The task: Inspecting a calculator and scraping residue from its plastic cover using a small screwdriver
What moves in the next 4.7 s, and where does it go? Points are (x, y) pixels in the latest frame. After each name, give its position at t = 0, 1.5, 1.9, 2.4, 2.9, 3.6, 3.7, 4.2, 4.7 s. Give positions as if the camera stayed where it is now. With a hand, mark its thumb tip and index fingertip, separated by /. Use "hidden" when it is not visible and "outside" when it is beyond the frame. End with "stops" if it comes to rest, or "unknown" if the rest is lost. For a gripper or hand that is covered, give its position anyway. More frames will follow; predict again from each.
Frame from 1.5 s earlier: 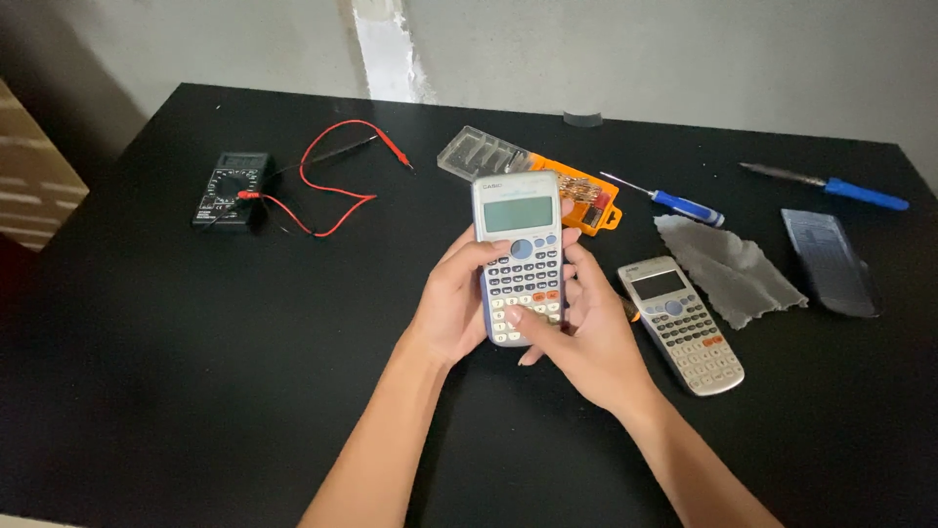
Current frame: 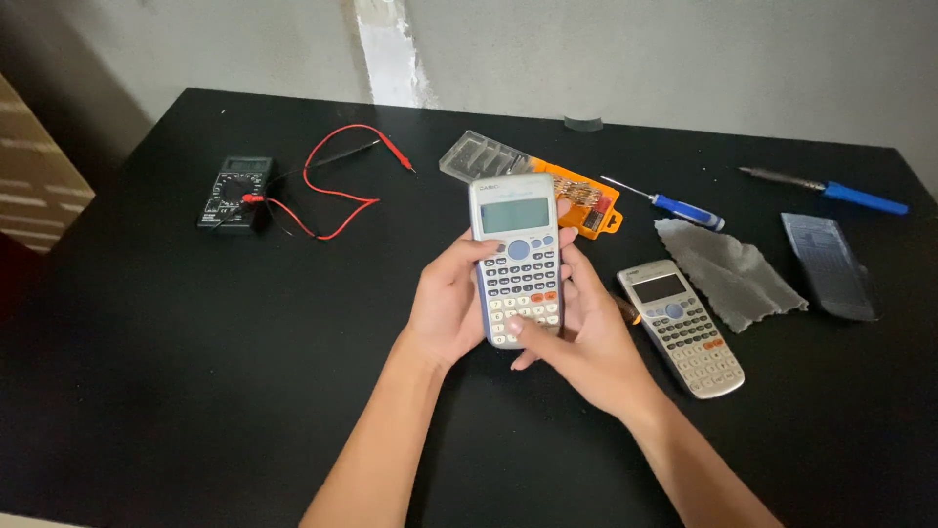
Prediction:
left hand: (498, 248)/(521, 203) (504, 229)/(530, 199) (509, 241)/(526, 200) (499, 224)/(529, 200) (466, 196)/(547, 200) (467, 199)/(547, 205) (466, 203)/(530, 202) stops

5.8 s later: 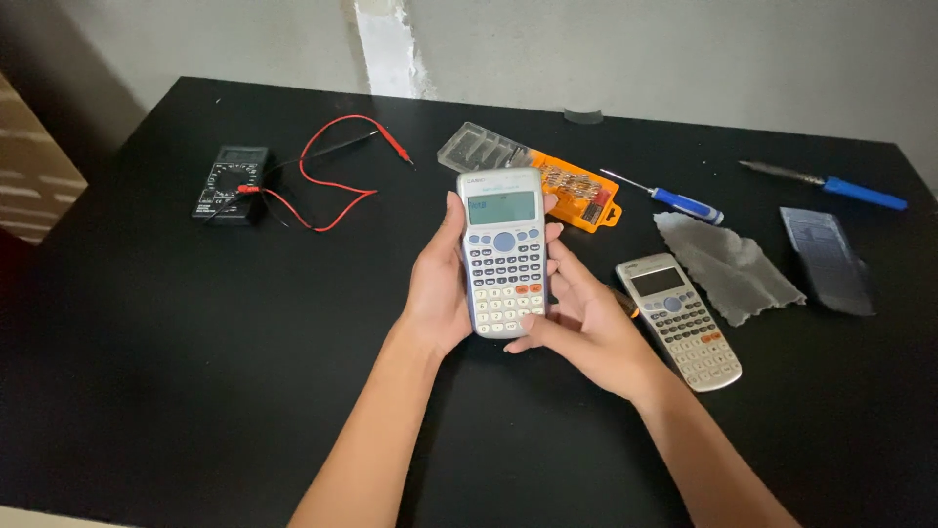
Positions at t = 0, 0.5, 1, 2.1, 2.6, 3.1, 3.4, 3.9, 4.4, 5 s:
white calculator with blue back: (504, 254) (502, 252) (501, 252) (503, 253) (504, 254) (504, 254) (503, 254) (498, 245) (518, 250) (565, 222)
left hand: (456, 185)/(534, 187) (454, 188)/(531, 190) (455, 189)/(529, 191) (456, 186)/(534, 193) (457, 188)/(533, 193) (457, 190)/(530, 192) (459, 189)/(534, 193) (448, 180)/(522, 188) (501, 198)/(512, 198) (549, 271)/(537, 192)
right hand: (521, 323)/(534, 223) (500, 323)/(530, 227) (502, 321)/(532, 227) (504, 317)/(534, 229) (503, 318)/(535, 228) (503, 331)/(532, 228) (500, 343)/(536, 231) (502, 332)/(552, 227) (531, 303)/(533, 246) (567, 281)/(582, 226)

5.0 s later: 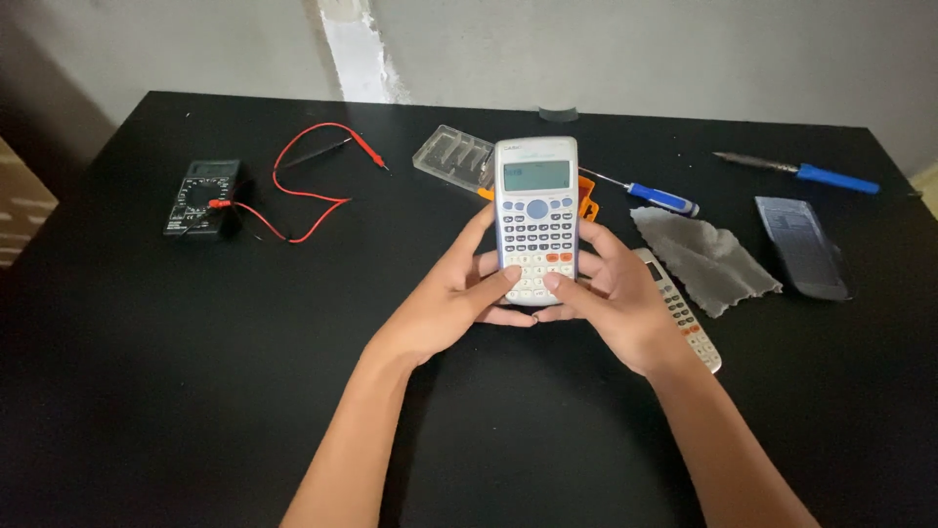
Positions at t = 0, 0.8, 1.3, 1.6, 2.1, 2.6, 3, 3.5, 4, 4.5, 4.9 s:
left hand: (522, 272)/(508, 193) (529, 292)/(512, 193) (524, 293)/(519, 197) (529, 279)/(523, 196) (525, 268)/(521, 207) (510, 257)/(514, 201) (503, 264)/(506, 201) (523, 287)/(511, 193) (513, 270)/(505, 197) (511, 273)/(503, 197) (521, 289)/(513, 198)
right hand: (541, 281)/(555, 225) (538, 291)/(554, 226) (541, 275)/(560, 231) (532, 269)/(556, 235) (539, 261)/(557, 233) (540, 272)/(555, 228) (540, 286)/(557, 220) (533, 290)/(557, 224) (543, 270)/(547, 223) (549, 284)/(546, 217) (544, 285)/(550, 218)

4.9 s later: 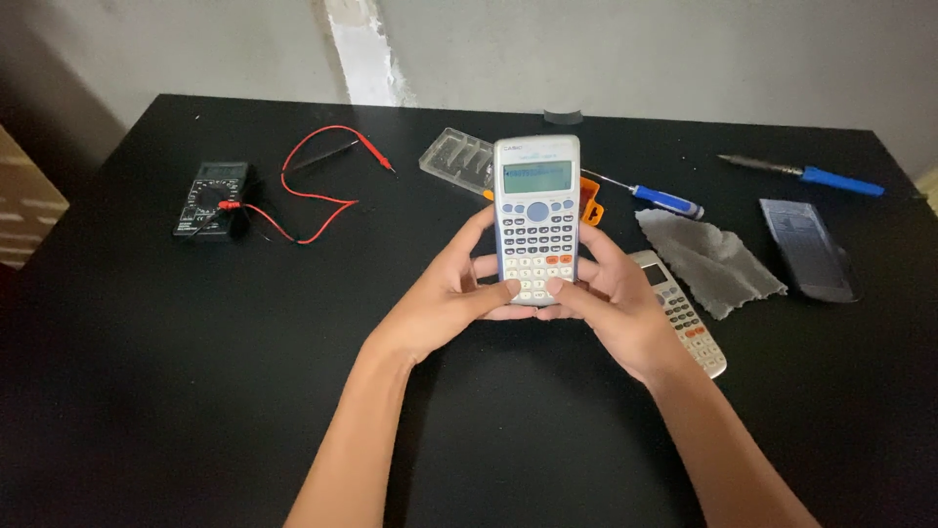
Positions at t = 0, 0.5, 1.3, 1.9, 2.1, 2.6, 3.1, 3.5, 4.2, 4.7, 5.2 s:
white calculator with blue back: (538, 220) (545, 226) (536, 227) (521, 249) (537, 269) (560, 264) (535, 238) (526, 248) (478, 255) (383, 225) (390, 228)
orange and black screwdriver: hidden hidden hidden hidden hidden hidden hidden hidden (601, 296) (570, 293) (645, 219)
left hand: (527, 290)/(518, 200) (530, 281)/(527, 201) (522, 269)/(518, 207) (499, 236)/(514, 216) (524, 255)/(540, 226) (547, 329)/(534, 208) (535, 303)/(503, 190) (500, 237)/(508, 214) (466, 208)/(513, 217) (325, 190)/(393, 176) (333, 191)/(395, 178)
right hand: (549, 286)/(555, 220) (539, 267)/(554, 233) (553, 264)/(546, 230) (539, 277)/(530, 251) (550, 254)/(536, 258) (559, 250)/(563, 242) (557, 276)/(559, 210) (555, 285)/(553, 219) (505, 322)/(486, 256) (560, 305)/(558, 277) (639, 222)/(644, 218)

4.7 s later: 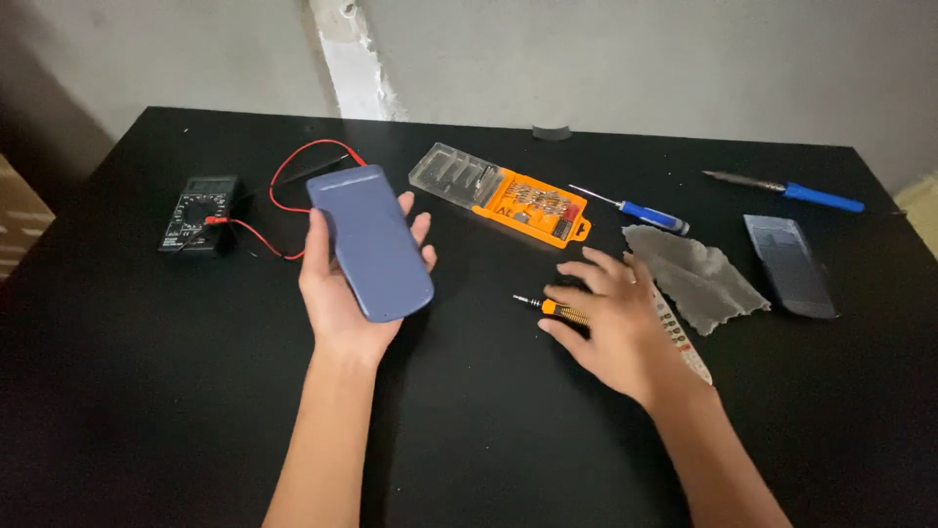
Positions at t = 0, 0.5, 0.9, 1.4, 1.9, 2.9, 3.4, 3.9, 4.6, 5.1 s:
white calculator with blue back: (371, 242) (378, 245) (381, 244) (374, 244) (385, 239) (355, 233) (354, 239) (310, 240) (408, 252) (467, 238)
orange bit case with clear lid: (497, 194) (497, 194) (497, 194) (501, 193) (509, 244) (509, 252) stops
small blue-handled screwdriver: (635, 210) (635, 210) (635, 210) (635, 210) (635, 210) (643, 196) (517, 284) (443, 284) (549, 301) (577, 327)
orange and black screwdriver: (558, 309) (632, 236) (625, 213) (616, 228) stops
left hand: (312, 208)/(382, 193) (321, 209)/(383, 195) (327, 206)/(386, 193) (314, 210)/(380, 195) (325, 202)/(394, 178) (298, 208)/(354, 182) (291, 209)/(358, 188) (245, 223)/(303, 198) (348, 223)/(405, 193) (408, 211)/(473, 187)
right hand: (548, 321)/(546, 293) (627, 238)/(631, 234) (623, 216)/(631, 213) (533, 234)/(527, 232) (561, 270)/(566, 275) (648, 202)/(653, 194) (490, 292)/(504, 269) (446, 297)/(444, 278) (500, 286)/(498, 286) (540, 286)/(534, 280)

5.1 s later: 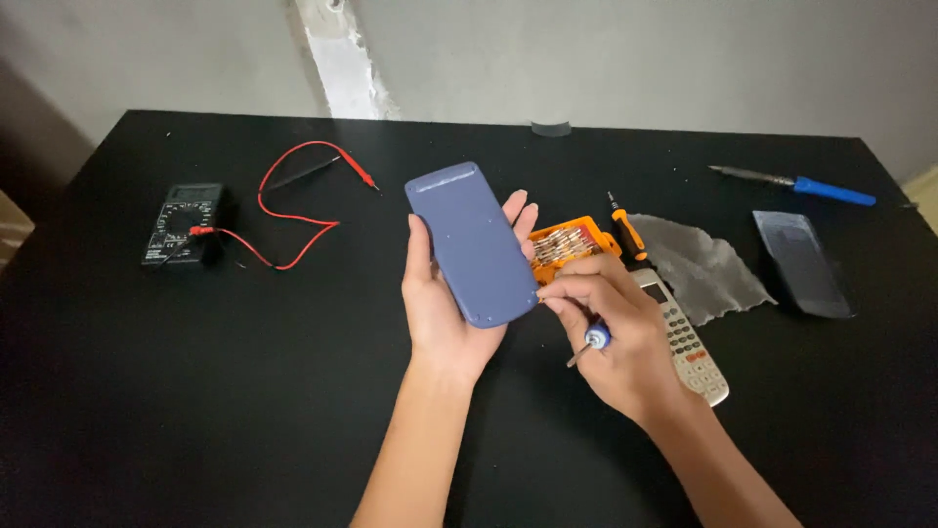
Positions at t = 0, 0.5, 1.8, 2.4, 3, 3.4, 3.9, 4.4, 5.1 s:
white calculator with blue back: (472, 243) (472, 240) (473, 219) (467, 220) (427, 217) (420, 217) (420, 217) (446, 212) (491, 220)
small blue-handled screwdriver: (595, 339) (571, 346) (581, 335) (600, 315) outside (595, 518) (617, 473) (617, 337) (622, 277)
left hand: (408, 216)/(476, 188) (406, 213)/(481, 183) (485, 237)/(483, 193) (477, 234)/(481, 199) (434, 226)/(431, 204) (428, 229)/(427, 203) (430, 228)/(429, 202) (456, 230)/(460, 198) (497, 237)/(500, 197)
right hand: (552, 293)/(545, 288) (542, 297)/(535, 288) (531, 299)/(527, 277) (538, 291)/(532, 267) outside/(529, 510) (542, 488)/(546, 468) (569, 464)/(564, 447) (552, 325)/(545, 315) (554, 274)/(551, 263)

